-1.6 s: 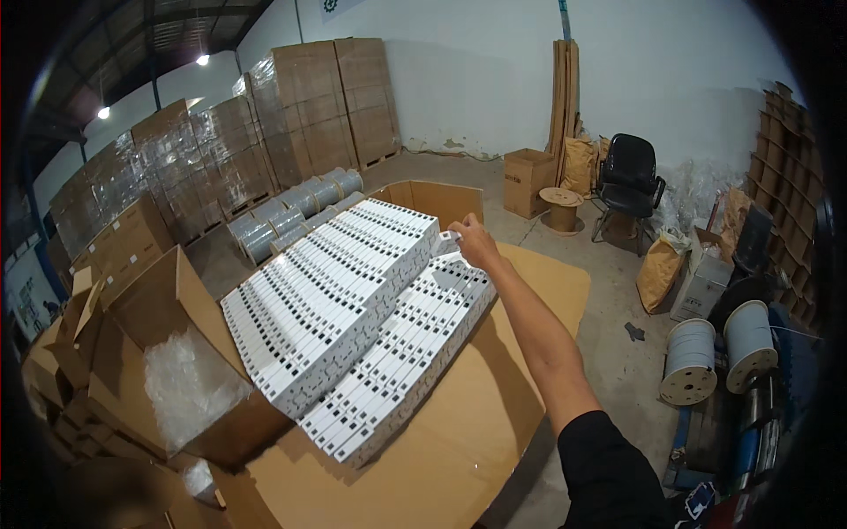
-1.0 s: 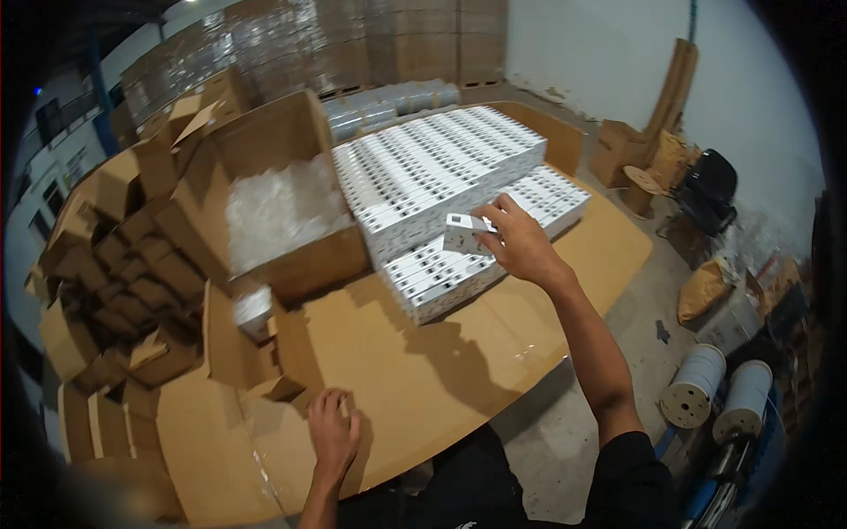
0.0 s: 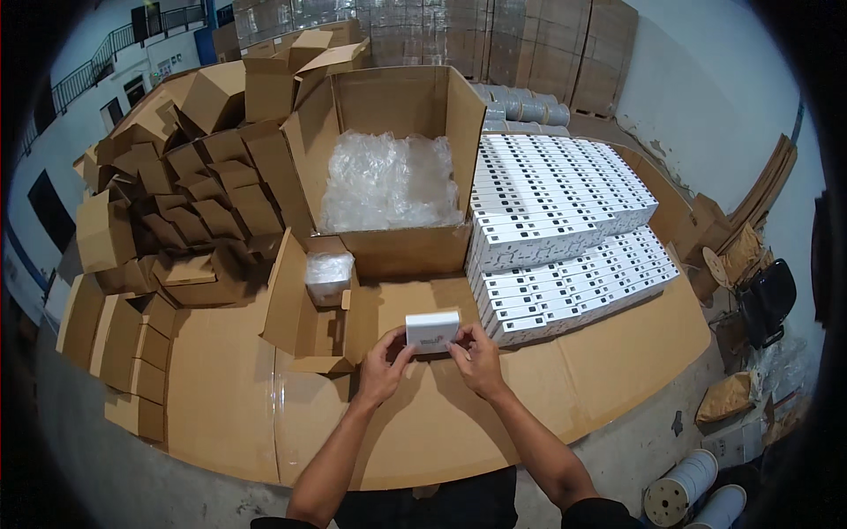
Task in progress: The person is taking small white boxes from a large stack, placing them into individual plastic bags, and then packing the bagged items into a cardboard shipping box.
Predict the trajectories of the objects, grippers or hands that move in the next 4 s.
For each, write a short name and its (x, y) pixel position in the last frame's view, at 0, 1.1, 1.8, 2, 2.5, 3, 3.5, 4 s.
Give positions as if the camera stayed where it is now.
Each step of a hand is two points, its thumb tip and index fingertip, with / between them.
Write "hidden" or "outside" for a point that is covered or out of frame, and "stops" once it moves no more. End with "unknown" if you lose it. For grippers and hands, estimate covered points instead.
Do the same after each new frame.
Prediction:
clear plastic bag: hidden hidden (409, 141) (410, 101) (437, 356) (429, 412) (431, 400) (423, 399)
left hand: (412, 348)/(411, 331) (420, 196)/(413, 179) (404, 130)/(407, 123) (394, 99)/(391, 96) (408, 361)/(406, 357) (408, 393)/(397, 390) (422, 407)/(419, 401) (397, 402)/(397, 394)
right hand: (450, 347)/(457, 340) (461, 404)/(467, 377) (455, 408)/(463, 383) (455, 406)/(463, 379) (468, 391)/(471, 371) (454, 409)/(458, 394) (454, 396)/(461, 390) (454, 391)/(458, 385)

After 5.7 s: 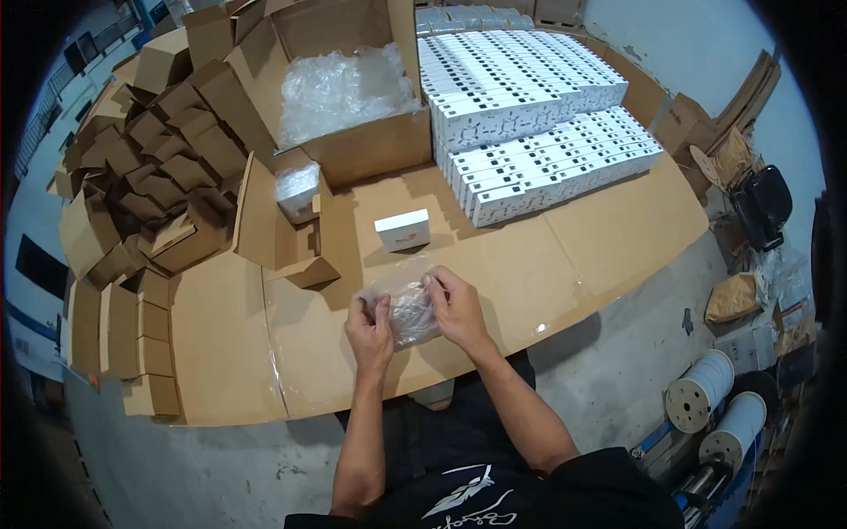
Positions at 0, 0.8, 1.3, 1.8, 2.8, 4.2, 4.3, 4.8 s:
clear plastic bag: (406, 307) (416, 315) (421, 306) (423, 308) (420, 318) (420, 314) (419, 313) (410, 306)
left hand: (389, 299)/(382, 299) (386, 290)/(391, 292) (367, 292)/(365, 287) (393, 291)/(400, 302) (423, 309)/(406, 298) (435, 319)/(397, 293) (433, 319)/(395, 293) (428, 314)/(387, 295)
right hand: (427, 282)/(429, 290) (445, 278)/(446, 285) (451, 274)/(450, 290) (451, 279)/(445, 297) (433, 273)/(430, 255) (420, 308)/(383, 276) (420, 301)/(382, 255) (418, 301)/(410, 274)

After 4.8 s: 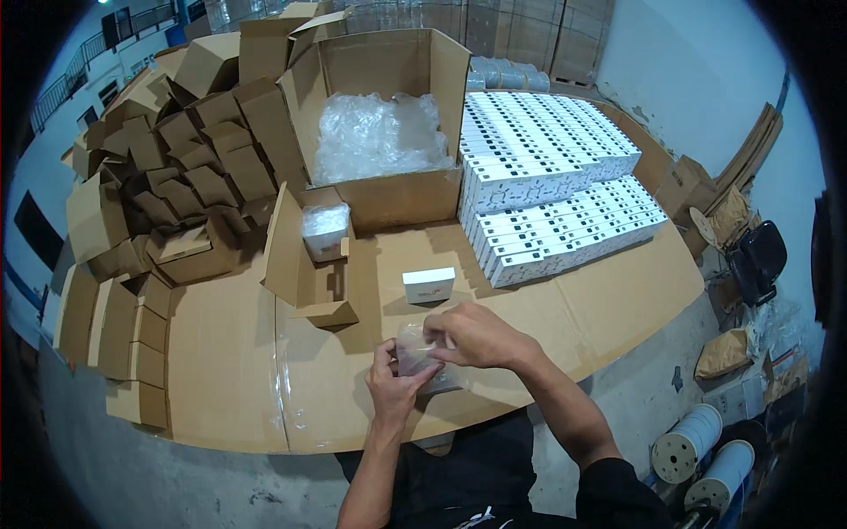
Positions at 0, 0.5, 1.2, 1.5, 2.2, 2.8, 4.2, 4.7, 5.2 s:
small white box: (429, 286) (429, 286) (428, 287) (438, 267) (433, 293) (434, 320) (425, 342) (424, 338) (429, 350)
clear plastic bag: (425, 357) (418, 359) (424, 347) (422, 346) (422, 352) (429, 359) (424, 338) (424, 336) (427, 349)
left hand: (440, 365)/(401, 344) (442, 379)/(421, 345) (426, 363)/(417, 349) (421, 359)/(416, 350) (398, 348)/(409, 360) (395, 348)/(409, 359) (396, 327)/(405, 318) (379, 323)/(402, 312) (418, 349)/(415, 341)
right hand: (435, 354)/(429, 327) (435, 356)/(424, 343) (449, 292)/(441, 270) (457, 279)/(463, 263) (463, 291)/(473, 281) (456, 303)/(464, 293) (437, 327)/(429, 323) (438, 331)/(433, 314) (450, 335)/(442, 332)

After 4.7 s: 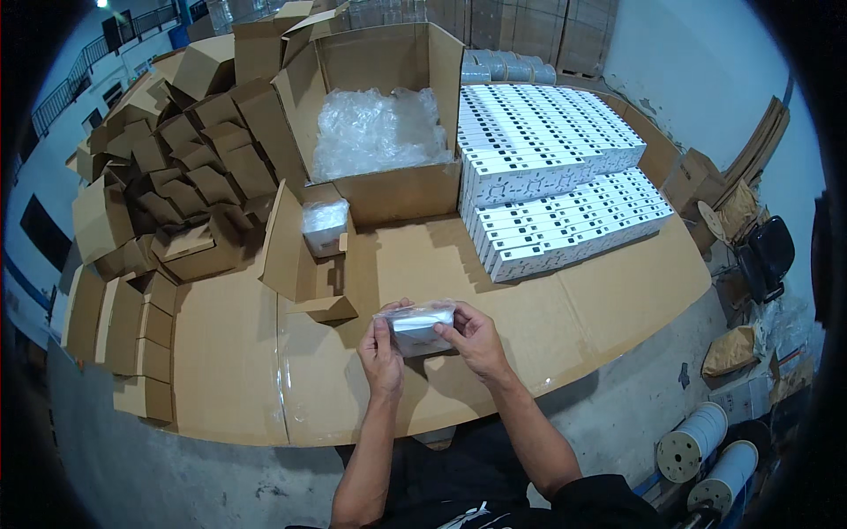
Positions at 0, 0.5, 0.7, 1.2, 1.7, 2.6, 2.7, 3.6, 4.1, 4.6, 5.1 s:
small white box: (421, 332) (426, 344) (427, 348) (428, 345) (430, 347) (433, 327) (443, 302) (331, 223) (325, 230) (322, 241) (323, 239)
clear plastic bag: (421, 329) (424, 343) (427, 347) (426, 342) (427, 345) (430, 327) (440, 303) (327, 222) (321, 228) (319, 237) (323, 235)
left hand: (377, 317)/(400, 306) (415, 343)/(413, 335) (411, 343)/(409, 340) (405, 329)/(393, 342) (410, 330)/(400, 316) (424, 349)/(408, 321) (423, 357)/(404, 327) (420, 354)/(415, 340) (420, 356)/(416, 344) (418, 355)/(413, 341) (412, 356)/(408, 344)
right hand: (435, 325)/(431, 307) (447, 329)/(439, 326) (447, 336)/(439, 335) (448, 332)/(460, 333) (444, 352)/(439, 333) (456, 330)/(455, 319) (467, 311)/(464, 302) (355, 218)/(349, 206) (346, 231)/(340, 220) (339, 232)/(337, 229) (406, 216)/(413, 184)

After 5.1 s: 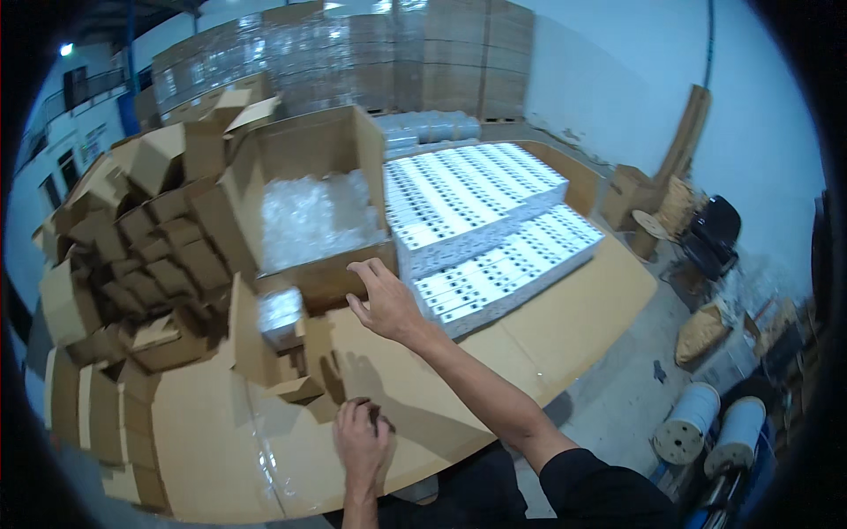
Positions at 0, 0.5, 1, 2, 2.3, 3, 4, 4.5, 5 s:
small white box: hidden hidden hidden (541, 236) (451, 302) (373, 356) (383, 356) stops
left hand: (382, 421)/(375, 411) (375, 417)/(371, 408) (365, 419)/(361, 411) (374, 416)/(371, 402) (362, 398)/(351, 382) (368, 373)/(347, 351) (358, 281)/(346, 265) (328, 215)/(316, 207) (323, 209)/(313, 205)
right hand: (354, 297)/(356, 268) (514, 227)/(516, 208) (543, 220)/(546, 192) (550, 243)/(550, 227) (462, 308)/(461, 291) (398, 360)/(403, 348) (423, 390)/(420, 359) stops

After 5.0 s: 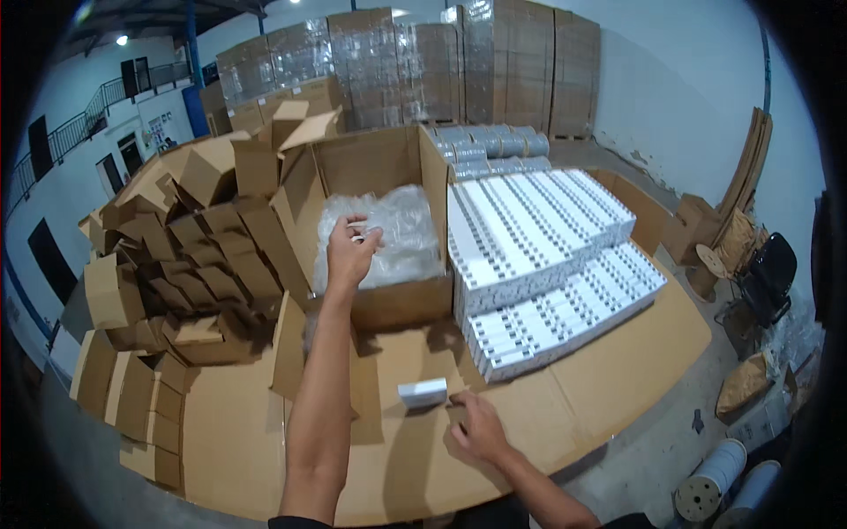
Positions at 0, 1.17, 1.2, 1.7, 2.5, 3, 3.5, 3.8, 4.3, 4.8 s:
clear plastic bag: (390, 220) (412, 444) (411, 443) (414, 450) (420, 462) (422, 457) (426, 450) (413, 458) (421, 458) (416, 454)
left hand: (381, 232)/(370, 225) (395, 439)/(398, 446) (393, 437)/(397, 445) (382, 435)/(387, 444) (374, 434)/(385, 441) (389, 440)/(394, 446) (391, 441)/(395, 449) (375, 436)/(387, 445) (391, 441)/(384, 433) (426, 459)/(408, 439)
right hand: (457, 422)/(460, 397) (438, 435)/(441, 444) (436, 439)/(440, 447) (437, 443)/(442, 447) (452, 437)/(447, 446) (460, 433)/(467, 425) (458, 426)/(453, 439) (442, 437)/(444, 450) (452, 430)/(444, 435) (438, 433)/(436, 421)

